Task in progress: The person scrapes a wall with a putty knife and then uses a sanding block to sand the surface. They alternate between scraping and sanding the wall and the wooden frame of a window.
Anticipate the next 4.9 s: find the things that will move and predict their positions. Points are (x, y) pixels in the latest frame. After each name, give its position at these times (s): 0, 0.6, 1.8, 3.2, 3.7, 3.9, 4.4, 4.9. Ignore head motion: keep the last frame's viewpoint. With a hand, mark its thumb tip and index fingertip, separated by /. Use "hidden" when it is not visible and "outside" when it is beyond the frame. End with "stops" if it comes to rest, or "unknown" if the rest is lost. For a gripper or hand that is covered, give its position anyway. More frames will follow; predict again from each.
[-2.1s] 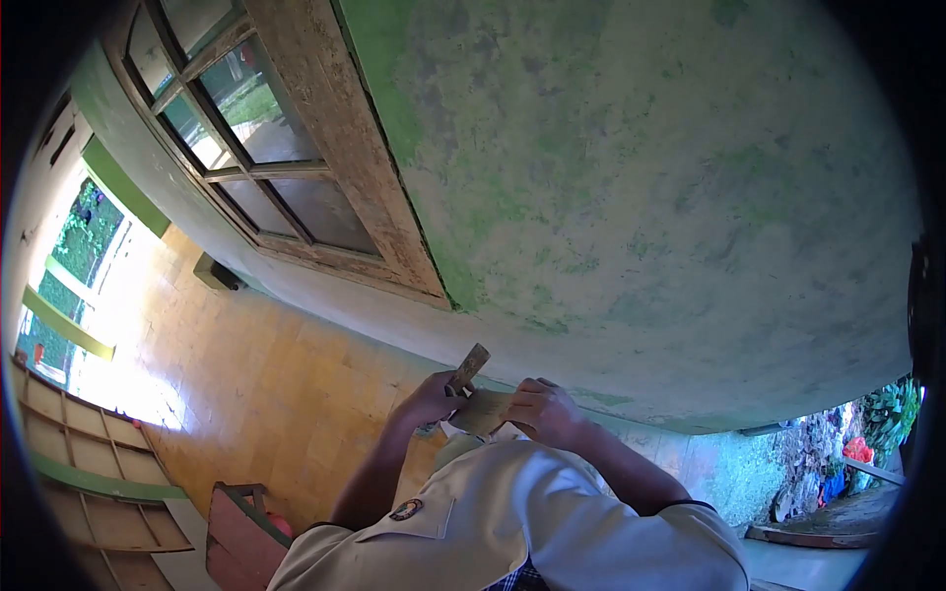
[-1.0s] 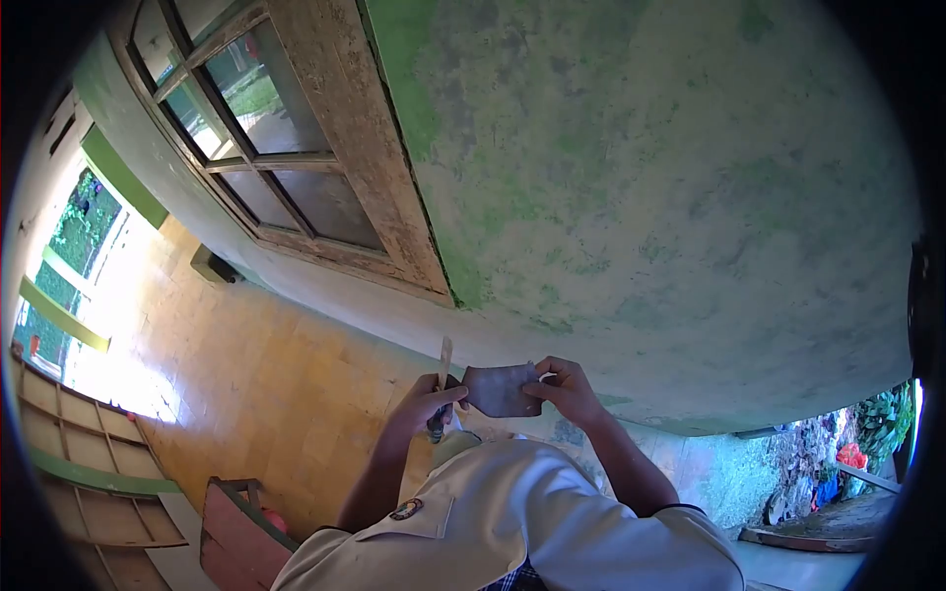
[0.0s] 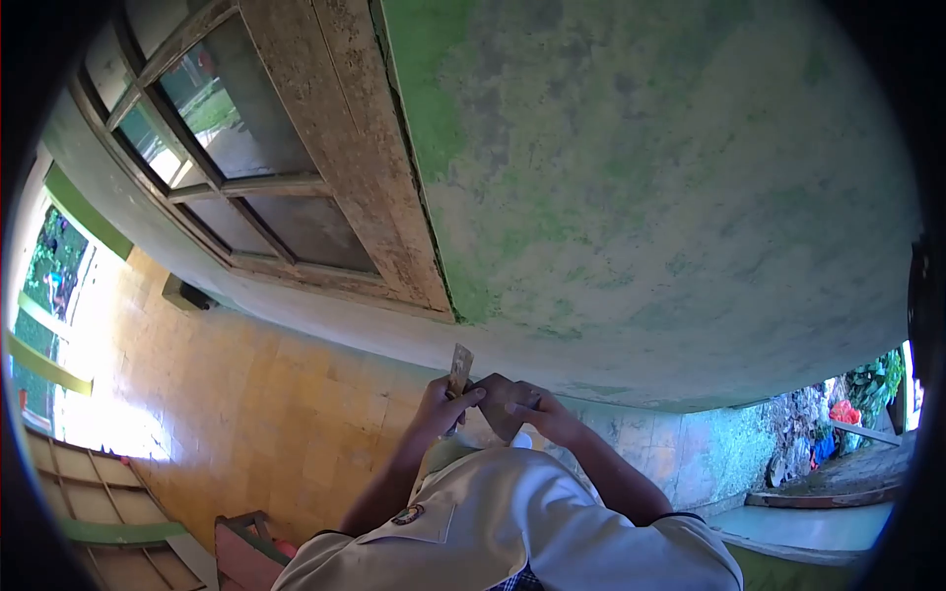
metal putty knife with green handle: (457, 383) (433, 366) (413, 362) (405, 358) (410, 349) (409, 352) (398, 352) (393, 345)
folded sheet of sandpaper: (501, 405) (606, 345) (684, 148) (543, 121) (479, 272) (485, 294) (640, 314) (532, 193)
left hand: (482, 393)/(473, 394) (442, 380)/(449, 366) (418, 378)/(421, 368) (411, 375)/(421, 362) (418, 365)/(428, 353) (417, 369)/(425, 356) (406, 368)/(415, 357) (403, 359)/(413, 349)
right hand: (509, 410)/(505, 403) (600, 341)/(613, 335) (631, 152)/(690, 128) (424, 175)/(492, 107) (434, 297)/(456, 269) (451, 314)/(464, 292) (584, 305)/(641, 311) (456, 226)/(499, 182)

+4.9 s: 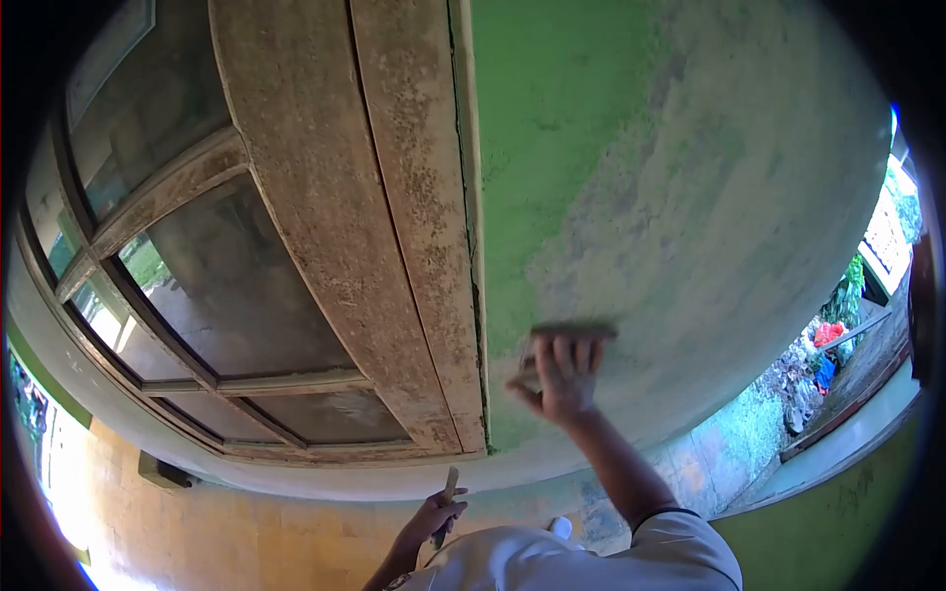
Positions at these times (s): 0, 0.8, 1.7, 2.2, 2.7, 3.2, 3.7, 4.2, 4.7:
metal putty knife with green handle: (446, 498) (461, 492) (538, 484) (570, 466) (587, 465) (596, 465) (596, 456) (625, 448) (677, 434)
folded sheet of sandpaper: (572, 334) (770, 108) (698, 220) (759, 198) (752, 229) (814, 176) (836, 192) (820, 227) (862, 192)
left hand: (465, 507)/(465, 494) (480, 497)/(485, 489) (543, 503)/(543, 495) (574, 495)/(576, 487) (595, 483)/(596, 477) (595, 474)/(596, 469) (603, 464)/(605, 463) (646, 461)/(646, 461) (689, 447)/(689, 448)
right hand: (508, 383)/(543, 334) (689, 196)/(737, 114) (711, 315)/(688, 250) (748, 275)/(753, 224) (748, 266)/(761, 261) (804, 196)/(810, 200) (815, 206)/(824, 217) (811, 234)/(813, 240) (857, 193)/(860, 200)

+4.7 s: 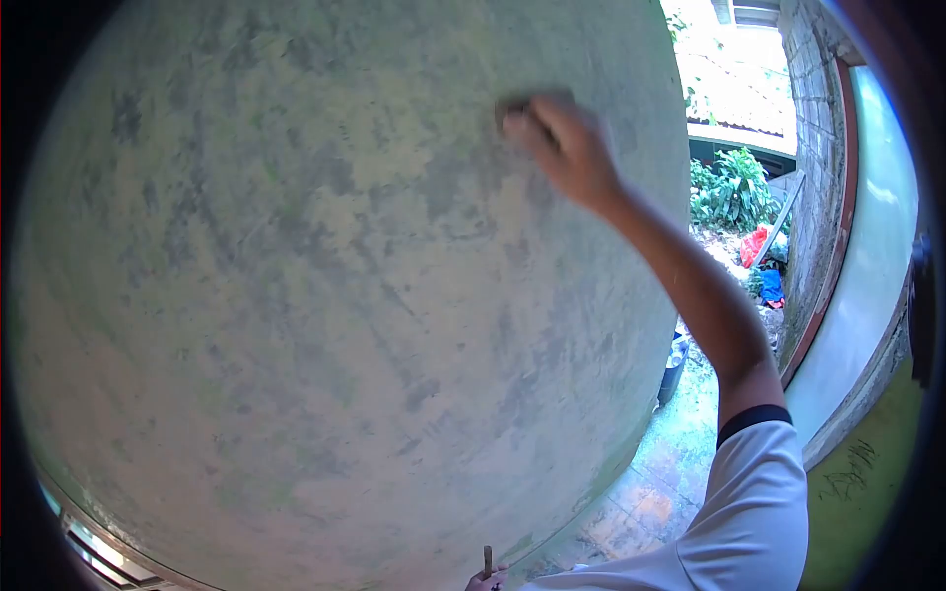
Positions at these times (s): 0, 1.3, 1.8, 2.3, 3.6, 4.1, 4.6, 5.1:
metal putty knife with green handle: (488, 566) (475, 569) (482, 585) (491, 579) outside outside outside outside
folded sheet of sandpaper: (529, 112) (650, 223) (679, 144) (591, 436) outside outside outside outside
left hand: (510, 574)/(516, 572) (482, 571)/(486, 565) (477, 584)/(485, 583) (482, 582)/(492, 584) outside outside outside outside
right hand: (510, 130)/(537, 133) (660, 196)/(669, 203) (667, 138)/(671, 150) (607, 415)/(604, 417) outside outside outside outside

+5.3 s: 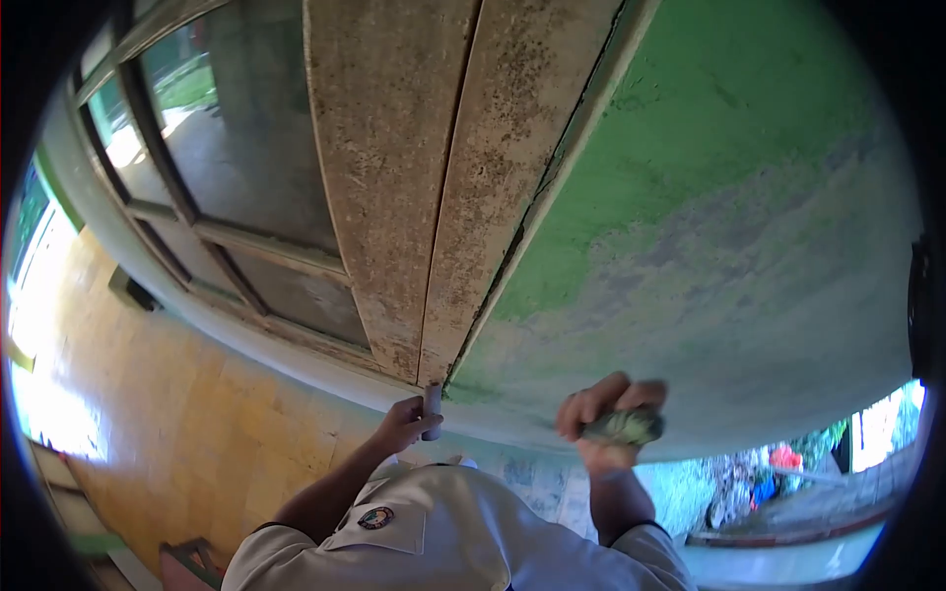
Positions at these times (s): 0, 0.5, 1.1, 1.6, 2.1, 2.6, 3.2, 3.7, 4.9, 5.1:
metal putty knife with green handle: (613, 428) (545, 437) (485, 407) (496, 383) (506, 373) (478, 422) (498, 394) (467, 433) (511, 362) (488, 392)
folded sheet of sandpaper: (432, 412) (386, 338) stops
left hand: (440, 418)/(435, 418) (397, 362)/(384, 356) (396, 353)/(382, 353) stops
right hand: (629, 462)/(620, 403) (458, 550)/(524, 499) (396, 447)/(424, 458) (417, 421)/(436, 430) (434, 413)/(448, 420) (424, 456)/(438, 467) (432, 452)/(439, 443) (412, 460)/(422, 466) (424, 412)/(438, 418) (419, 441)/(433, 447)

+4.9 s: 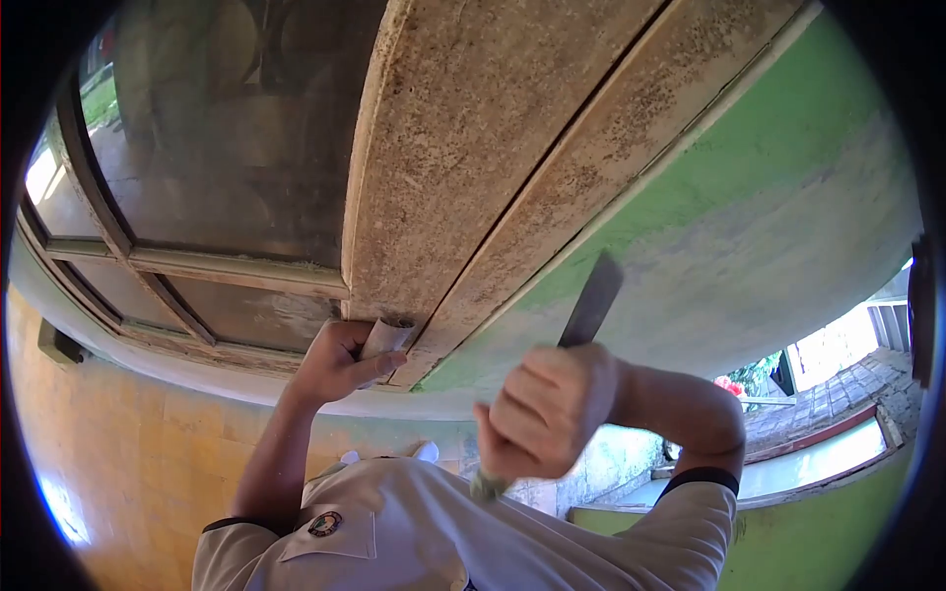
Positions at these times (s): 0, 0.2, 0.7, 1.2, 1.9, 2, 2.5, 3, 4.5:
metal putty knife with green handle: (568, 352) (541, 382) (532, 403) (540, 423) (543, 368) (535, 406) (547, 377) (544, 383) (545, 361)
right hand: (489, 418)/(511, 420) (482, 446)/(504, 449) (481, 454)/(506, 459) (480, 461)/(503, 468) (472, 427)/(506, 437) (469, 449)/(501, 460) (472, 426)/(501, 436) (482, 454)/(498, 450) (466, 452)/(498, 460)

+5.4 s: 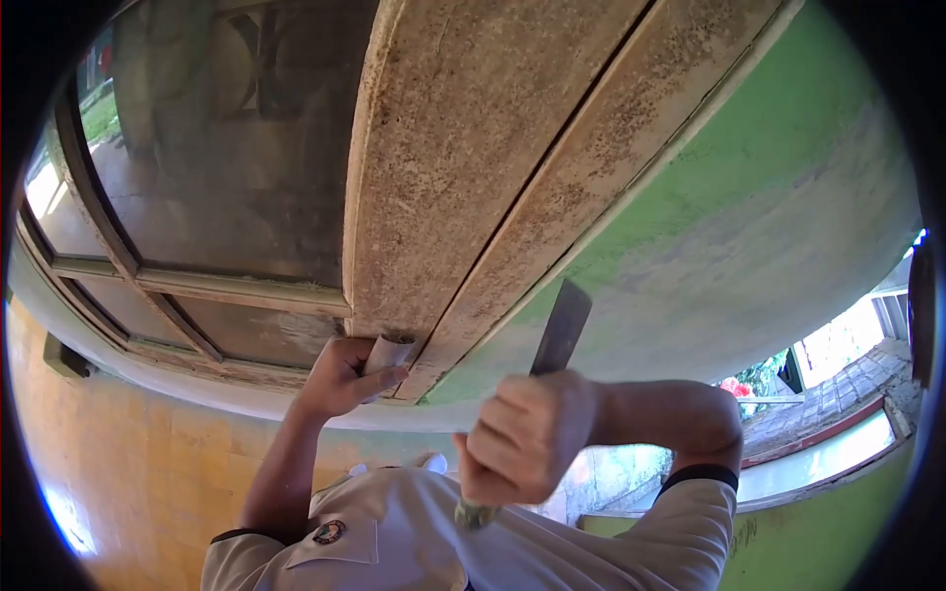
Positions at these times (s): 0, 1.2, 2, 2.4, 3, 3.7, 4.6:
metal putty knife with green handle: (545, 377) (539, 403) (529, 406) (550, 375) (554, 397) (548, 369) (561, 370)
right hand: (485, 450)/(496, 444) (468, 458)/(504, 469) (464, 459)/(498, 469) (467, 436)/(502, 450) (475, 451)/(505, 458) (472, 458)/(492, 461) (475, 440)/(507, 446)

